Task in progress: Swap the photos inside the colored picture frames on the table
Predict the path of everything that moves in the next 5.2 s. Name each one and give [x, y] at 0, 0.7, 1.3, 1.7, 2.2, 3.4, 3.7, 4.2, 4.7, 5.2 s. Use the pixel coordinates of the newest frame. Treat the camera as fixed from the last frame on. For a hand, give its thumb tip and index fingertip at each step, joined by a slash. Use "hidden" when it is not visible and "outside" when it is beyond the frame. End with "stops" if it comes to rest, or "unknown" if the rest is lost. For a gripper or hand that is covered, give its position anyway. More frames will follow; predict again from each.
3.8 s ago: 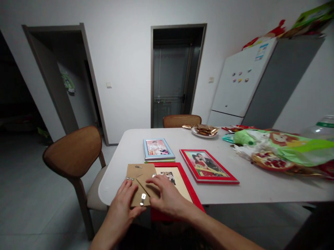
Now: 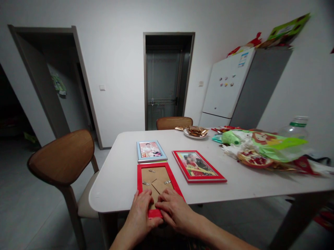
red picture frame with purple wedding photo: [159, 187] [159, 187] [158, 187] [157, 187] [156, 187] [157, 187] [160, 189] [163, 183] [175, 156] [201, 160]
left hand: [160, 221]/[155, 200] [161, 221]/[155, 202] [160, 222]/[155, 199] [160, 222]/[156, 202] [159, 222]/[155, 208] [157, 222]/[155, 201] [160, 229]/[158, 207] [160, 213]/[160, 207] [176, 167]/[167, 158] [209, 179]/[206, 180]
right hand: [162, 211]/[160, 215] [161, 212]/[160, 216] [163, 213]/[158, 214] [149, 185]/[145, 185] [147, 187]/[143, 191] [149, 166]/[153, 167] [156, 165]/[156, 168] [177, 172]/[174, 170] [192, 159]/[194, 151] [209, 154]/[205, 149]

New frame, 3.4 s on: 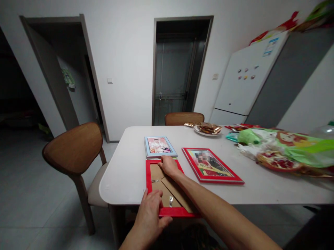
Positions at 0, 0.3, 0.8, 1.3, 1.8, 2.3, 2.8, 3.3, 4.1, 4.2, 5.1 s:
red picture frame with purple wedding photo: [168, 185] [170, 186] [173, 181] [187, 154] [215, 159] [209, 160] [209, 158] [213, 161] stops
brown backing board of the red frame: [166, 185] [170, 187] [175, 181] hidden hidden hidden hidden hidden hidden hidden hidden
light blue picture frame: [160, 146] [160, 146] [160, 146] [160, 146] [160, 146] [160, 146] [160, 146] [160, 150] [170, 177] [170, 182] [171, 186]
brown backing board of the blue frame: hidden hidden hidden hidden hidden hidden hidden hidden [177, 176] [176, 180] [173, 185]
left hand: [169, 220]/[166, 198] [171, 227]/[169, 205] [173, 212]/[173, 206] [195, 166]/[182, 155] [227, 180]/[223, 181] [211, 177]/[211, 169] [201, 170]/[195, 159] [175, 162]/[173, 159] [160, 175]/[155, 166] [160, 182]/[155, 172] [156, 192]/[151, 177]
right hand: [158, 162]/[162, 163] [166, 161]/[165, 164] [190, 170]/[186, 168] [210, 158]/[211, 149] [226, 153]/[221, 148] [220, 154]/[219, 149] [222, 155]/[221, 150] [182, 165]/[185, 157] [177, 206]/[166, 184] [171, 214]/[162, 192] [183, 177]/[179, 180]

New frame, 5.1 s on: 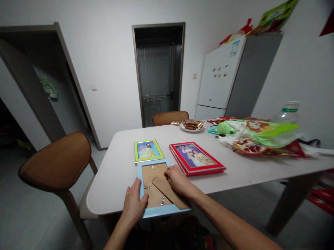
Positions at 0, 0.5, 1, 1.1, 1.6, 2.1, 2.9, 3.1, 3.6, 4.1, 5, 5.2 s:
brown backing board of the blue frame: [160, 185] [159, 185] [159, 184] [159, 184] [159, 185] [159, 184] [158, 184] [158, 184] [158, 185] [156, 181] [128, 188] [128, 191]
left hand: [144, 194]/[140, 180] [143, 194]/[140, 181] [143, 194]/[140, 182] [144, 194]/[140, 182] [144, 194]/[141, 181] [144, 194]/[141, 181] [143, 195]/[141, 182] [143, 194]/[141, 181] [143, 193]/[141, 182] [144, 192]/[142, 182] [116, 185]/[116, 181] [114, 190]/[112, 181]
right hand: [169, 175]/[167, 179] [166, 174]/[166, 177] [156, 171]/[158, 172] [153, 171]/[155, 171] [151, 170]/[152, 169] [146, 188]/[145, 186] [159, 200]/[155, 202] [162, 204]/[159, 204] [158, 196]/[155, 187] [161, 188]/[154, 178] [171, 180]/[170, 172] [175, 178]/[173, 168]

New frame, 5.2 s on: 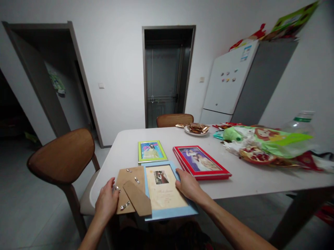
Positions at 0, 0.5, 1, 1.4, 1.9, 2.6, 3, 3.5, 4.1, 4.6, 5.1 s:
light blue picture frame: [165, 187] [170, 180] [166, 188] [163, 188] stops
brown backing board of the blue frame: [131, 190] [120, 195] stops
pink photo with cream paper insert: [164, 187] [163, 177] [135, 184] [138, 190] [139, 188] [153, 167] [163, 177] [165, 184] [164, 185] [162, 185] [161, 187]
left hand: [117, 187]/[116, 178] [168, 194]/[161, 171] [122, 189]/[118, 176] [123, 200]/[119, 193] [137, 213]/[136, 192] [146, 177]/[146, 175] [157, 185]/[153, 177] [154, 208]/[150, 189] unknown
right hand: [179, 181]/[176, 170] [173, 168]/[173, 151] [179, 180]/[176, 171] [176, 183]/[174, 175] [153, 181]/[149, 169] [168, 168]/[164, 166] [170, 171]/[168, 162] [173, 177]/[166, 170] [172, 174]/[169, 174] [169, 176]/[170, 175] [164, 180]/[166, 178]

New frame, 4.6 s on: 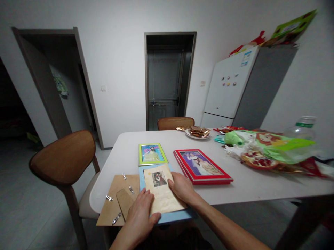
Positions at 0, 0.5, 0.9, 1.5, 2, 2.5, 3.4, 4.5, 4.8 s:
brown backing board of the blue frame: [121, 199] [121, 199] [122, 196] [145, 191] [160, 187] stops
left hand: [157, 215]/[154, 196] [152, 217]/[153, 199] [114, 223]/[119, 199] [144, 217]/[144, 196] [161, 210]/[157, 192] [165, 224]/[158, 199] [160, 226]/[156, 207] [160, 226]/[157, 209] [160, 225]/[157, 210]
right hand: [170, 180]/[170, 179] [164, 183]/[166, 181] [125, 222]/[129, 206] [162, 206]/[151, 195] [176, 199]/[167, 190] [171, 193]/[167, 190] [163, 187]/[163, 189] [164, 185]/[165, 186] [165, 185]/[166, 187]

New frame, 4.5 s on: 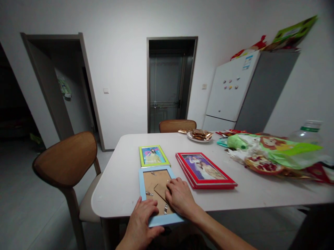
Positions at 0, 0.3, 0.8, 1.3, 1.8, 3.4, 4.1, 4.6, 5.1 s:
light blue picture frame: [162, 193] [162, 193] [162, 193] [162, 193] [165, 194] [217, 157] [210, 160] [195, 157] [162, 175]
brown backing board of the blue frame: [161, 192] [161, 192] [161, 191] [161, 192] [164, 193] hidden hidden hidden [162, 171]
pink photo with cream paper insert: hidden hidden hidden hidden hidden [211, 157] [205, 161] [190, 159] hidden
left hand: [163, 231]/[159, 214] [163, 230]/[160, 214] [163, 230]/[160, 214] [162, 230]/[159, 214] [163, 228]/[159, 213] [197, 167]/[190, 160] [195, 169]/[190, 165] [182, 170]/[179, 167] [155, 170]/[158, 167]
right hand: [167, 188]/[168, 190] [168, 189]/[169, 191] [168, 189]/[169, 190] [168, 190]/[169, 192] [181, 172]/[179, 166] [221, 153]/[220, 155] [212, 157]/[213, 159] [198, 154]/[196, 152] [154, 189]/[148, 180]

